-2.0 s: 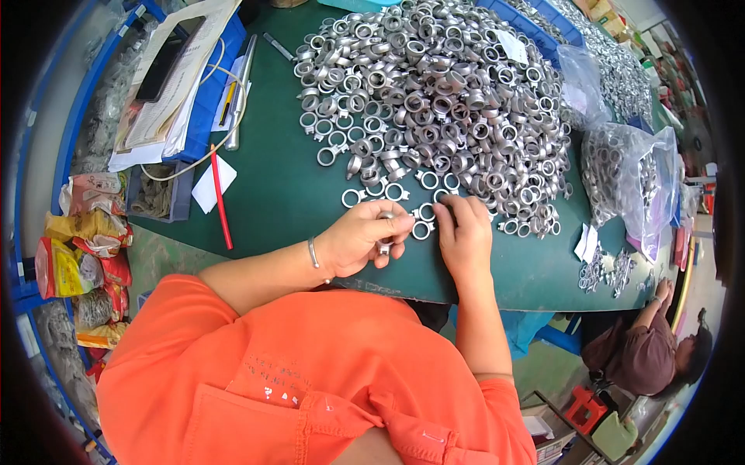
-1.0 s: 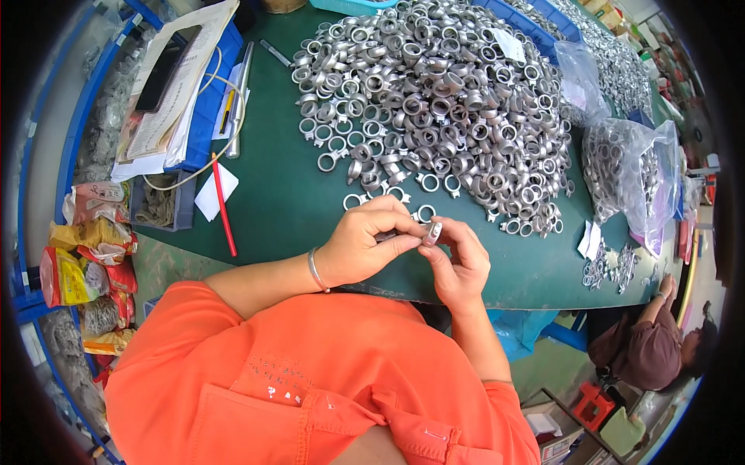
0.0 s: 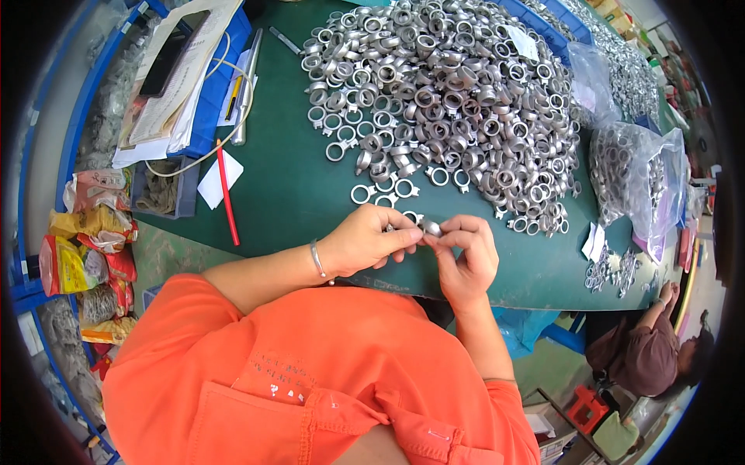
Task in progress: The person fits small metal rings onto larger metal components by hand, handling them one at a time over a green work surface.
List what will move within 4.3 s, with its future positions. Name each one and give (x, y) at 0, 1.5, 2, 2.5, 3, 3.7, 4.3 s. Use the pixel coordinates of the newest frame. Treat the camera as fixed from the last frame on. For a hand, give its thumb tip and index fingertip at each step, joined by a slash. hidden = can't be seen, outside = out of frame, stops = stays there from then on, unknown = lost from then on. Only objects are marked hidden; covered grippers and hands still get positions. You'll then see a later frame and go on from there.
handful of silver metal rings: (390, 230) (382, 220) (383, 233) (382, 239) (385, 250) (383, 234) (376, 220)
silver ring with tab: hidden hidden hidden hidden hidden (422, 230) (433, 240)
left hand: (418, 232)/(420, 242) (417, 230)/(416, 227) (418, 251)/(421, 241) (416, 252)/(421, 239) (411, 221)/(426, 231) (410, 247)/(410, 236) (401, 228)/(399, 210)
right hand: (430, 236)/(444, 241) (425, 250)/(431, 243) (437, 243)/(440, 230) (420, 254)/(435, 227) (418, 260)/(429, 253) (429, 239)/(429, 235) (431, 249)/(437, 226)

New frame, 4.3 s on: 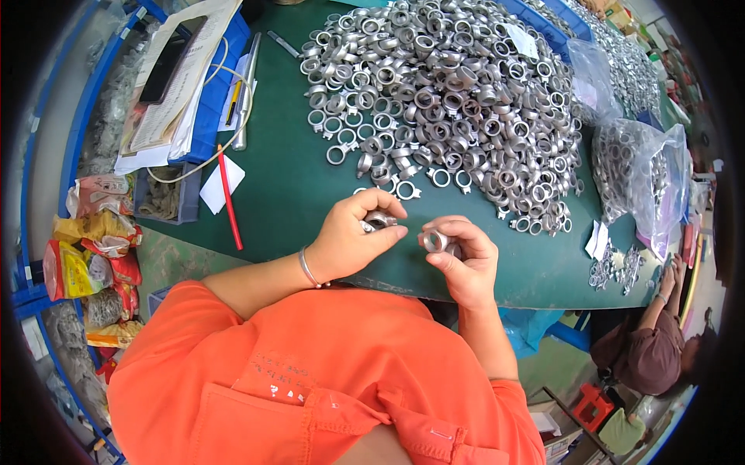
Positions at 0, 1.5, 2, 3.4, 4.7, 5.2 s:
handful of silver metal rings: (377, 222) (381, 249) (385, 256) (381, 230) stops
silver ring with tab: (440, 178) (442, 236) hidden hidden hidden hidden
silver ring with tab: (462, 179) (462, 179) (456, 189) (427, 226) hidden hidden
silver ring with tab: hidden hidden hidden (465, 181) (415, 218) (424, 224)
left hand: (402, 230)/(400, 212) (401, 219)/(413, 221) (397, 231)/(408, 234) (412, 237)/(413, 231) (401, 226)/(406, 222) (405, 239)/(412, 227)
right hand: (432, 251)/(438, 228) (426, 243)/(438, 224) (453, 196)/(462, 193) (421, 242)/(431, 214) (417, 230)/(418, 226) (420, 231)/(422, 212)

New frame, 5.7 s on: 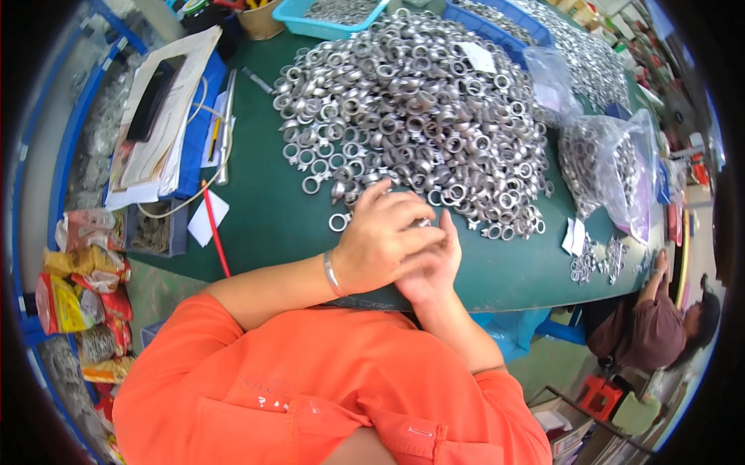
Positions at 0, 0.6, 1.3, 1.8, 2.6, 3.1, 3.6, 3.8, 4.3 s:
handful of silver metal rings: (423, 224) (503, 321) hidden hidden hidden hidden hidden hidden hidden
silver ring with tab: hidden (495, 232) (496, 235) (440, 264) (384, 267) hidden hidden hidden hidden
silver ring with tab: hidden (360, 228) (416, 237) (414, 237) (412, 238) (418, 250) (392, 255) hidden hidden
left hand: (426, 253)/(432, 228) (333, 178)/(326, 148) (401, 238)/(399, 213) (427, 273)/(426, 265) (381, 246)/(396, 254) (398, 250)/(401, 251) (379, 218)/(401, 241) (390, 233)/(390, 247) (403, 248)/(403, 245)
right hand: (446, 214)/(412, 195) (522, 320)/(513, 312) (494, 236)/(504, 231) (439, 258)/(441, 247) (407, 270)/(404, 263) (410, 266)/(418, 258) (414, 257)/(413, 249) (425, 216)/(435, 202) (417, 253)/(432, 233)

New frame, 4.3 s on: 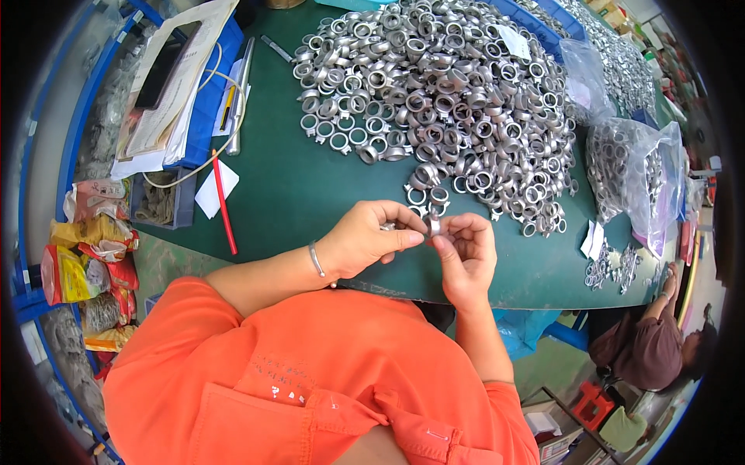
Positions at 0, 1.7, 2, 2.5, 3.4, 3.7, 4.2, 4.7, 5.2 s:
silver ring with tab: hidden (425, 234) (431, 237) (426, 233) (436, 230) (433, 235) (436, 244) (664, 189) hidden
bunch of silver metal rings: (389, 227) (395, 240) (395, 243) (394, 242) (395, 241) (392, 228) (396, 235) (372, 227) (369, 223)
left hand: (421, 234)/(421, 231) (416, 226)/(416, 235) (416, 226)/(415, 238) (415, 225)/(417, 237) (417, 224)/(416, 236) (419, 237)/(421, 231) (421, 248)/(426, 237) (402, 233)/(402, 230) (396, 228)/(398, 228)
right hand: (436, 240)/(453, 220) (418, 247)/(434, 237) (417, 249)/(451, 242) (418, 249)/(449, 239) (421, 246)/(460, 221) (423, 249)/(457, 215) (434, 253)/(447, 238) (657, 176)/(664, 168) (431, 229)/(434, 222)

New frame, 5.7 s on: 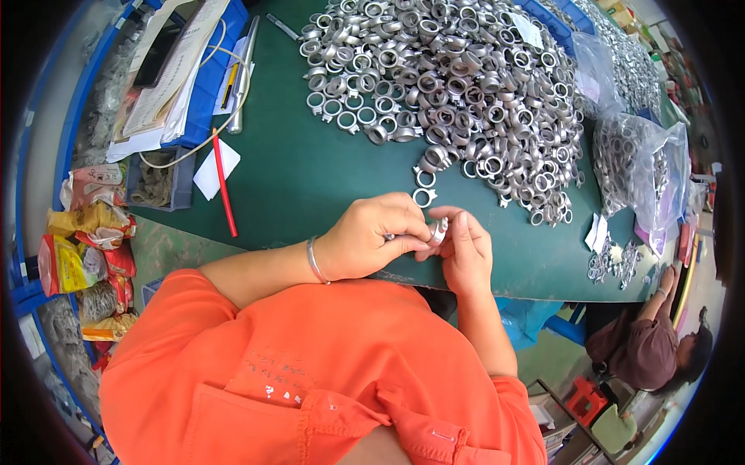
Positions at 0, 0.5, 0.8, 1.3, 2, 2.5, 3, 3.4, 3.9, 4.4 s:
silver ring with tab: (438, 231) (394, 239) hidden hidden hidden hidden hidden hidden hidden hidden
silver ring with tab: (423, 199) (423, 199) (421, 198) (423, 214) hidden hidden hidden hidden hidden hidden
bunch of silver metal rings: (390, 237) (384, 238) (383, 232) (384, 217) (383, 212) (390, 213) (384, 234) (373, 204) (377, 204) (384, 222)
silver ring with tab: hidden hidden hidden hidden hidden (426, 208) (434, 223) (474, 225) hidden hidden
silver ring with tab: hidden hidden hidden hidden hidden hidden hidden hidden (437, 174) (428, 211)
left hand: (418, 243)/(429, 238) (408, 206)/(420, 227) (402, 218)/(403, 226) (412, 226)/(414, 224) (408, 217)/(402, 216) (415, 211)/(416, 214) (419, 238)/(422, 230) (404, 211)/(398, 201) (409, 208)/(407, 211) (414, 230)/(419, 221)
right hand: (464, 214)/(433, 214) (421, 248)/(428, 240) (424, 209)/(424, 202) (426, 224)/(428, 216) (449, 174)/(460, 165) (427, 219)/(432, 211) (456, 213)/(428, 211) (486, 224)/(477, 199) (439, 181)/(446, 176) (446, 206)/(436, 204)

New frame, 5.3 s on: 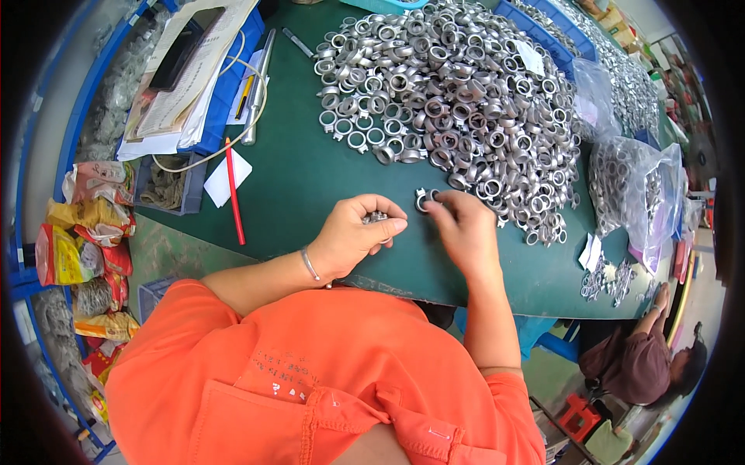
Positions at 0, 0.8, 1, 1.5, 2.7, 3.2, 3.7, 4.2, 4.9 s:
silver ring with tab: (424, 203) (424, 203) (424, 203) (424, 203) (424, 203) (424, 203) (424, 203) (420, 227) (418, 235)
bunch of silver metal rings: (375, 219) (381, 239) (385, 231) (382, 237) (357, 168) (357, 204) (347, 205) (372, 229) (387, 242)
silver ring with tab: (438, 196) (426, 231) (425, 234) hidden hidden hidden hidden hidden hidden
silver ring with tab: hidden hidden hidden (459, 179) (457, 229) (463, 223) hidden hidden hidden
left hand: (402, 222)/(401, 219) (410, 246)/(416, 239) (409, 234)/(416, 221) (392, 207)/(400, 224) (352, 176)/(355, 163) (359, 184)/(373, 187) (355, 180)/(370, 181) (393, 221)/(396, 224) (402, 245)/(408, 234)
right hand: (439, 204)/(443, 203) (448, 217)/(425, 233) (432, 232)/(428, 227) (463, 184)/(467, 174) (457, 224)/(452, 211) (462, 230)/(477, 199) (449, 219)/(453, 211) (421, 238)/(424, 235) (425, 232)/(417, 225)

